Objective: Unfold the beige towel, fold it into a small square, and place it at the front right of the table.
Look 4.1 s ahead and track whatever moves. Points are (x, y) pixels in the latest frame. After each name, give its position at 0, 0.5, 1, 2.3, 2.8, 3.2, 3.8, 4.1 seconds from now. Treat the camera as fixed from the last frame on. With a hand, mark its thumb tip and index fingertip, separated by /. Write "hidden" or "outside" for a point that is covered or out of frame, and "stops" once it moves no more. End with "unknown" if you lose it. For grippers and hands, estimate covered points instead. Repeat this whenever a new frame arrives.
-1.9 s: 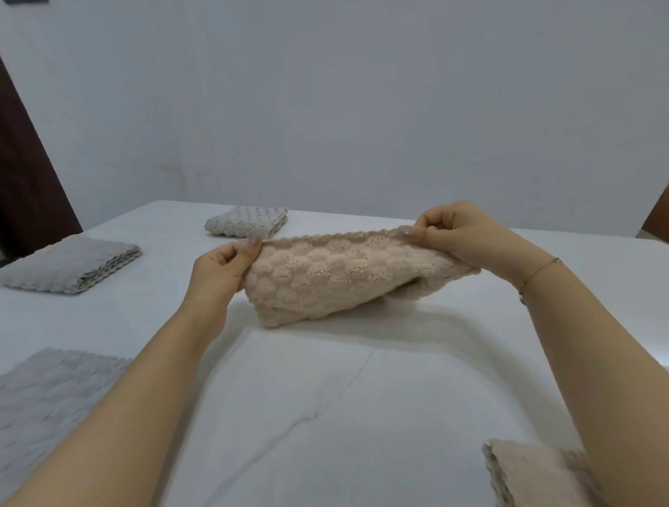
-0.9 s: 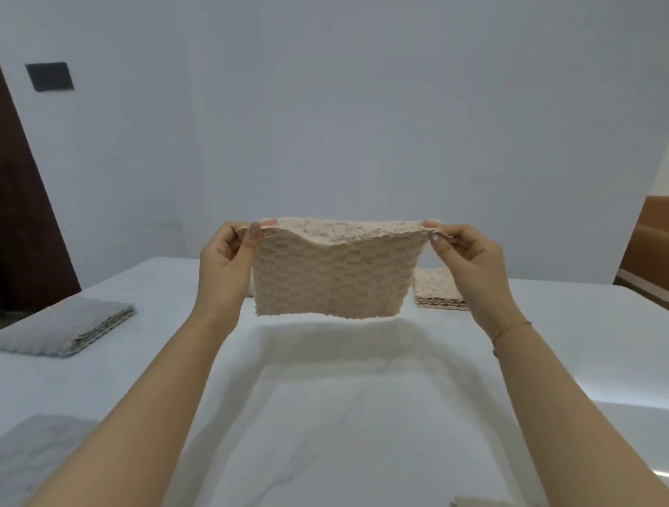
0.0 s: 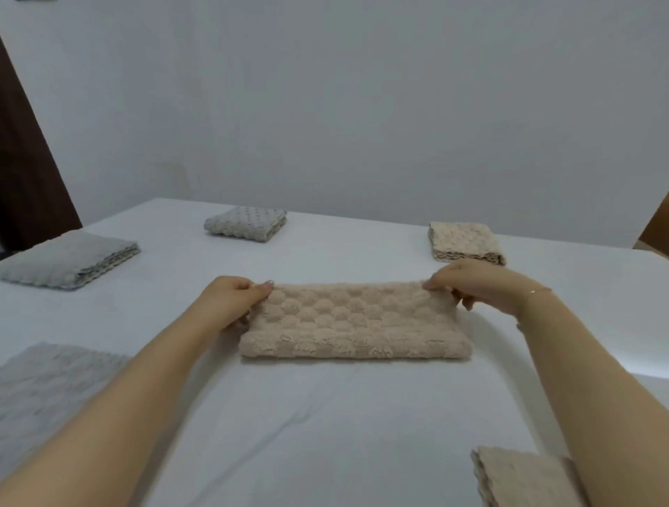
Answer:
beige textured towel: (355, 320) (350, 316) (349, 316) (353, 317) (353, 317) (350, 316) (360, 305) (326, 306)
left hand: (275, 281)/(263, 303) (266, 272)/(259, 290) (269, 270)/(260, 288) (312, 301)/(300, 279) (458, 346)/(446, 337) (457, 325)/(441, 328) (341, 273)/(349, 286) (290, 276)/(284, 270)
right hand: (423, 286)/(440, 297) (416, 274)/(424, 291) (415, 274)/(431, 294) (391, 291)/(393, 276) (451, 276)/(456, 292) (455, 278)/(459, 286) (404, 290)/(383, 274) (350, 275)/(340, 272)

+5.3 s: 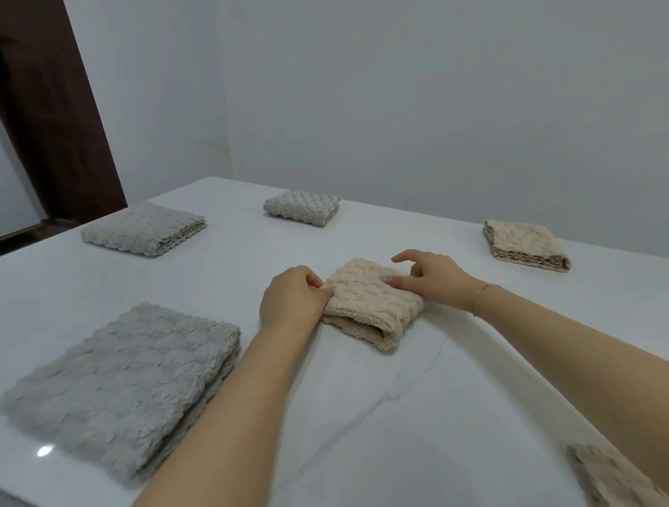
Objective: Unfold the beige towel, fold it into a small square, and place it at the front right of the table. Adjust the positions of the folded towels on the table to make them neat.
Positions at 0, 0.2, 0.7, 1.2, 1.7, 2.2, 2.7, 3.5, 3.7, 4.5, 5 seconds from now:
beige textured towel: (371, 300) (361, 303) (366, 295) (376, 306) (419, 278) outside outside outside stops
left hand: (329, 285)/(322, 285) (329, 284)/(320, 287) (325, 289)/(319, 295) (351, 293)/(315, 304) (399, 280)/(372, 264) outside/(629, 277) outside outside outside (361, 282)/(347, 203) (259, 189)/(252, 155)
right hand: (384, 279)/(393, 264) (366, 255)/(383, 255) (349, 302)/(375, 274) (406, 295)/(428, 319) (449, 278)/(451, 269) outside outside outside outside (440, 304)/(447, 232) (311, 195)/(331, 166)

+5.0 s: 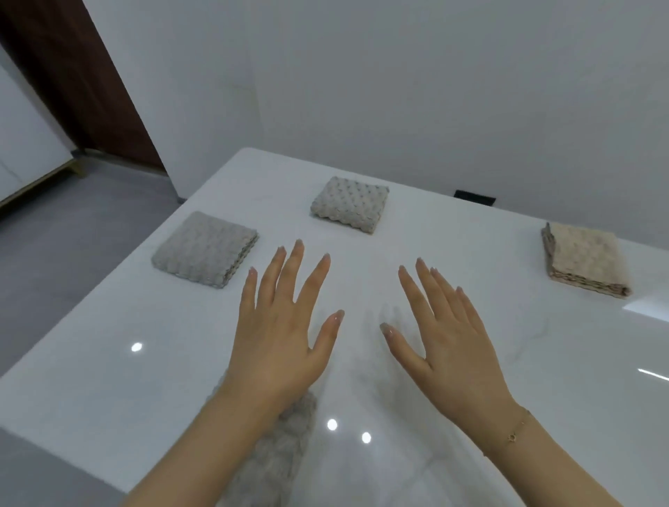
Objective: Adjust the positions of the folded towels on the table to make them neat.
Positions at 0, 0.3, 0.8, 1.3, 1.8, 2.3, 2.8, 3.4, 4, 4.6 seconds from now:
left hand: (336, 309)/(323, 254) (292, 276)/(267, 215) outside outside (42, 165)/(83, 140) (166, 183)/(192, 185) (202, 215)/(213, 216) (203, 225)/(203, 213) (223, 220)/(217, 212) (188, 224)/(216, 237)
right hand: (389, 326)/(405, 267) (397, 290)/(406, 231) (52, 346)/(154, 260) outside/(38, 221) (84, 198)/(154, 194) (138, 226)/(167, 244) (173, 248)/(178, 257) (179, 256)/(175, 271) (196, 258)/(191, 270) (164, 222)/(199, 249)

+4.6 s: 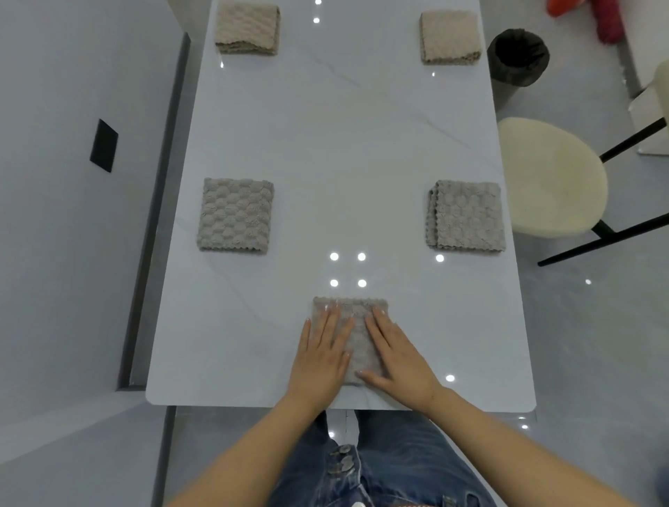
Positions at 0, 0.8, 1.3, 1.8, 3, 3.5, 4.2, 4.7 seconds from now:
left hand: (347, 344)/(345, 313) (288, 334)/(276, 296) (169, 313)/(173, 273) (192, 263)/(214, 227) (268, 192)/(268, 190) (221, 189)/(248, 163) (217, 181)/(204, 171) (212, 182)/(209, 175)
right hand: (356, 368)/(369, 315) (341, 335)/(349, 292) (202, 329)/(246, 293) (219, 310)/(264, 288) (239, 245)/(262, 258) (219, 220)/(226, 230) (241, 224)/(246, 238) (219, 231)/(230, 245)

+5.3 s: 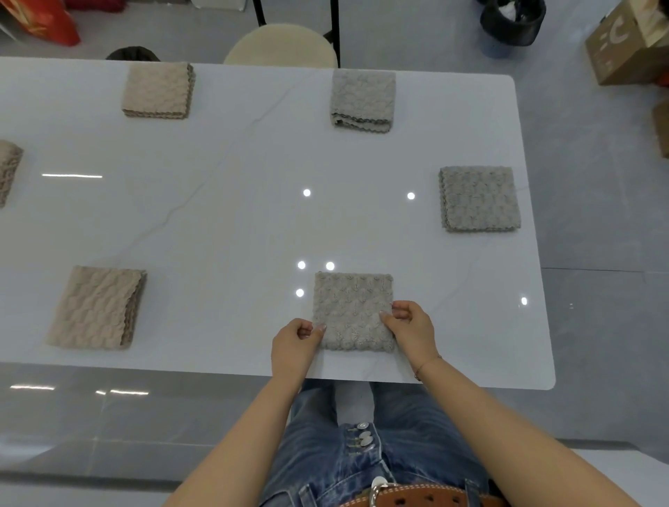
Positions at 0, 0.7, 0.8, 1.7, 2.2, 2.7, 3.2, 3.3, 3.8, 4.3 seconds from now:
beige textured towel: (98, 307) (98, 307) (98, 307) (104, 306) (92, 306) (23, 287) (106, 301) (112, 301) (98, 300) (93, 310)
left hand: (323, 325)/(316, 334) (256, 319)/(237, 287) (222, 324)/(204, 292) (63, 289)/(56, 290) (48, 285)/(56, 296) outside/(8, 268) (44, 294)/(57, 285) (57, 297)/(66, 287) (58, 305)/(38, 319) (61, 324)/(51, 328)
right hand: (382, 312)/(390, 304) (300, 315)/(315, 266) (272, 318)/(290, 269) (121, 291)/(141, 282) (117, 288)/(112, 296) (27, 265)/(26, 270) (96, 286)/(123, 284) (108, 290)/(142, 289) (114, 291)/(121, 290) (75, 311)/(103, 275)

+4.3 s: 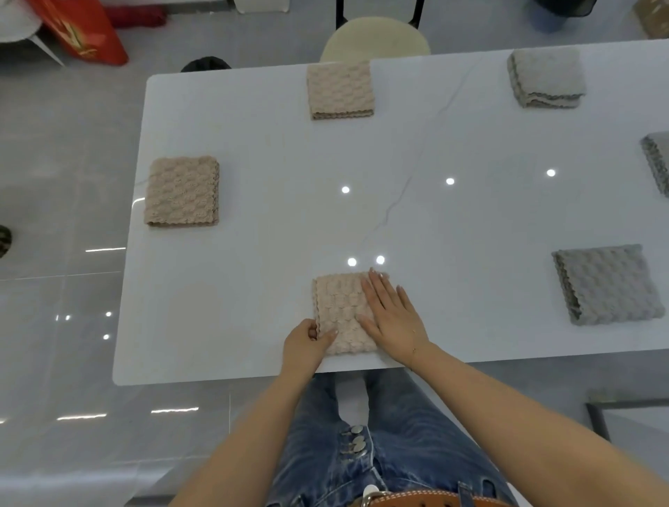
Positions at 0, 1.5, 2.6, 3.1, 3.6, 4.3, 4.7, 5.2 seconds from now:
beige textured towel: (182, 191) (182, 191) (182, 191) (182, 191) (182, 191) (181, 194) (178, 170) (182, 161)
beige textured towel: (349, 313) (361, 306) stops
left hand: (335, 328)/(326, 333) (339, 306)/(331, 291) (197, 290)/(204, 249) (156, 245)/(177, 213) (138, 177)/(156, 151) (177, 170)/(184, 168) (172, 146)/(178, 152) (156, 133)/(169, 146)
right hand: (358, 313)/(367, 275) (382, 310)/(389, 272) (232, 312)/(264, 281) (187, 283)/(228, 262) (134, 234)/(174, 226) (164, 208)/(196, 209) (175, 181)/(185, 181) (179, 167)/(196, 176)

